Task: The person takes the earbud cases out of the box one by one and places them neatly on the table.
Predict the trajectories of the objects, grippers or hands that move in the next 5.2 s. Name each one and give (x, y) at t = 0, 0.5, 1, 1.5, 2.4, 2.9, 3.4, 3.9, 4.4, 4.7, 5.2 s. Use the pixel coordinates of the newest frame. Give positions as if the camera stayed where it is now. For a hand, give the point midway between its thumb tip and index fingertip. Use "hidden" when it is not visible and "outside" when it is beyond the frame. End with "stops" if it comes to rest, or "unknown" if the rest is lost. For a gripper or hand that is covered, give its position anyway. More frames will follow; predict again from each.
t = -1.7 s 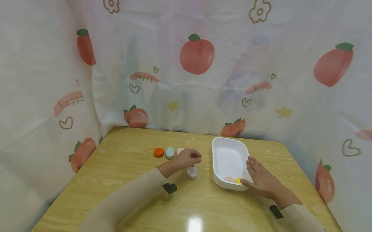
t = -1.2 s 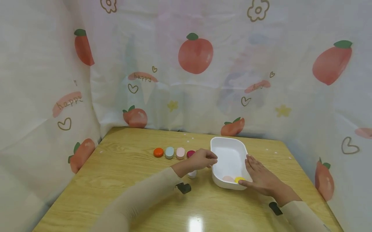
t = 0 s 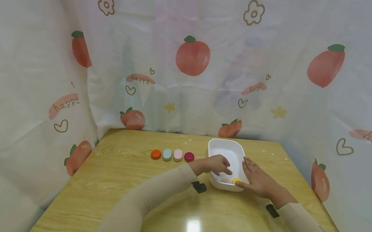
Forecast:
round pale pink earbud case: (226, 181) hidden hidden hidden (232, 180) (230, 176) (228, 170) (224, 166) (218, 165) (213, 164) (205, 163)
left hand: (237, 170) (238, 176) (239, 177) (240, 178) (239, 177) (238, 172) (235, 169) (233, 166) (227, 163) (222, 163) (213, 162)

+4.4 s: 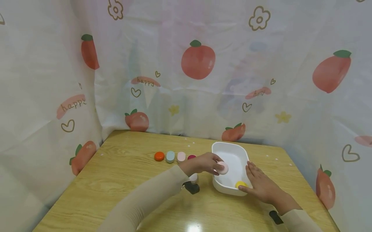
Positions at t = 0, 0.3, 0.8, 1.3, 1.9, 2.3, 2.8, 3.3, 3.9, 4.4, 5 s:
round pale pink earbud case: (222, 168) (217, 167) (208, 166) (199, 166) (191, 167) (185, 169) (182, 171) (180, 173) stops
left hand: (230, 167) (226, 166) (217, 165) (208, 165) (199, 166) (194, 166) (190, 168) (188, 171) (188, 171) stops

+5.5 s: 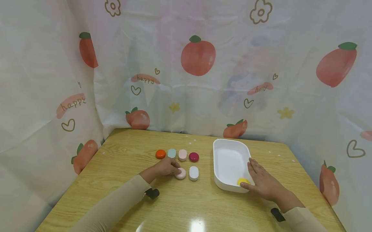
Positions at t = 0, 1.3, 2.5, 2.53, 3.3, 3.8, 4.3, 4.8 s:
left hand: (187, 170) (202, 155) (232, 160) (233, 161) (244, 169) (249, 172) (251, 177) (252, 179)

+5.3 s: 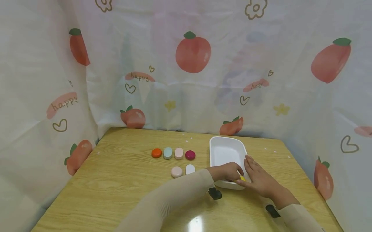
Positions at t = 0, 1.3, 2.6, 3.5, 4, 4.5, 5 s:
round yellow earbud case: (241, 179) (234, 166) (203, 152) (189, 155) (179, 157) (173, 159) (168, 163)
left hand: (247, 178) (241, 165) (212, 151) (198, 154) (188, 156) (182, 158) (177, 160)

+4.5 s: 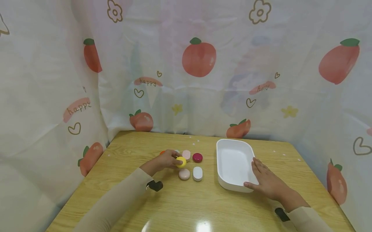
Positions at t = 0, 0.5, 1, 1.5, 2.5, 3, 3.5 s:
round yellow earbud case: (181, 162) (175, 165) (173, 169) (171, 170) stops
left hand: (190, 160) (184, 163) (181, 166) (180, 167) (180, 169) (180, 168) (177, 166)

